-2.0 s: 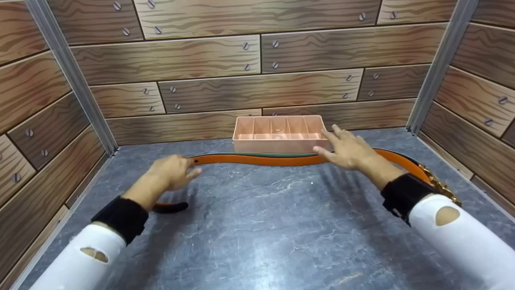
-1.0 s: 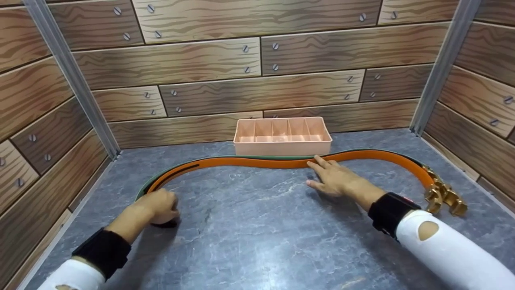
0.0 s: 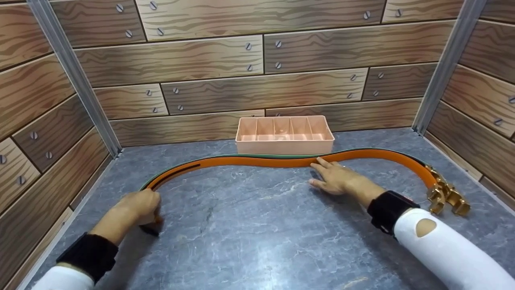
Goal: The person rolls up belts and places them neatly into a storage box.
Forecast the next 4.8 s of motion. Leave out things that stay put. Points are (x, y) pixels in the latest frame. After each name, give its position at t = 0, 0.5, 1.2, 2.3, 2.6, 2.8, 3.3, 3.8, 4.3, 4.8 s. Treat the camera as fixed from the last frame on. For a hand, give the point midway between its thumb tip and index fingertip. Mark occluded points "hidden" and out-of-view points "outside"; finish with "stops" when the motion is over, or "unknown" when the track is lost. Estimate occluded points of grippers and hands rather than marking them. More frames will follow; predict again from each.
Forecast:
left hand: (168, 221) (207, 222) (273, 230) (267, 254) (281, 257) (286, 258) (278, 254) (275, 240) (274, 240) (270, 242)
right hand: (316, 175) (307, 183) (290, 225) (291, 228) (287, 235) (288, 236) (286, 234) (282, 237) (285, 228) (268, 202)

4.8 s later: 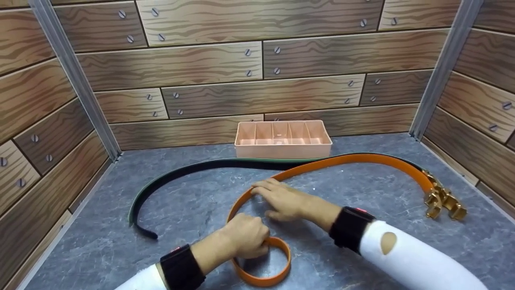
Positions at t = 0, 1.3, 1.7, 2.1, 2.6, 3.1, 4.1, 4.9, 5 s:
orange belt with gold buckle: (284, 175) (306, 202) (308, 210) (313, 212) (305, 198) (303, 202) (308, 210) stops
left hand: (268, 246) (239, 228) (234, 228) (228, 229) (223, 230) (220, 230) (229, 222) (249, 230) (249, 230)
right hand: (266, 206) (280, 213) (290, 214) (305, 209) (318, 201) (316, 206) (273, 217) (251, 245) (247, 247)

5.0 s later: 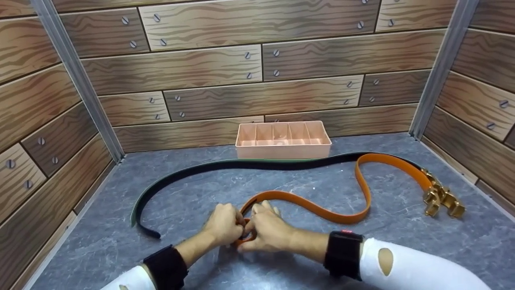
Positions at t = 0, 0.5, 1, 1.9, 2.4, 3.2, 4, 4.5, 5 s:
orange belt with gold buckle: (311, 206) (305, 204) (300, 202) (289, 182) stops
left hand: (250, 229) (249, 227) (250, 236) (260, 240) (263, 244) (267, 245) (257, 245) (262, 248) (265, 249)
right hand: (248, 245) (253, 242) (258, 241) (265, 245) (264, 247) (266, 245) stops

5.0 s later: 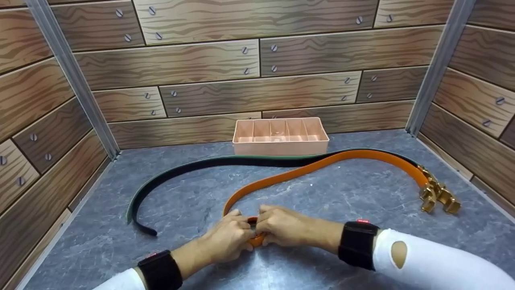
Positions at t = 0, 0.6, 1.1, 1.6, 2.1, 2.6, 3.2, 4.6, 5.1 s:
orange belt with gold buckle: (284, 176) (285, 176) (286, 177) (287, 178) (286, 179) (288, 178) (288, 180) (280, 185) (276, 186)
left hand: (263, 245) (259, 249) (262, 251) (267, 252) (263, 253) (266, 252) (267, 259) (262, 252) (261, 253)
right hand: (267, 243) (272, 246) (274, 249) (270, 252) (272, 252) (275, 251) (274, 257) (280, 255) (281, 256)

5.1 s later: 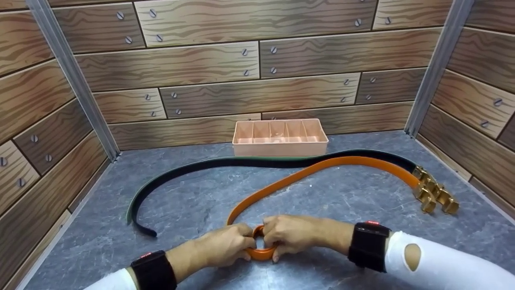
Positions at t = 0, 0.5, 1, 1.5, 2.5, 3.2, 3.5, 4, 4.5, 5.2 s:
orange belt with gold buckle: (276, 187) (274, 187) (273, 181) (272, 181) (269, 184) (269, 189) (269, 191) (269, 196) (269, 198) (266, 201)
left hand: (260, 254) (259, 253) (261, 252) (265, 253) (263, 250) (264, 253) (270, 256) stops

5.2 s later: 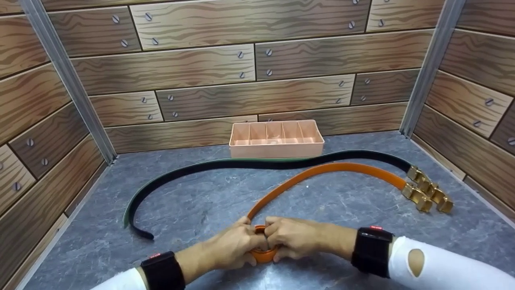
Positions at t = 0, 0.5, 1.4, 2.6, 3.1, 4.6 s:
orange belt with gold buckle: (262, 202) (255, 207) (250, 214) (250, 218) stops

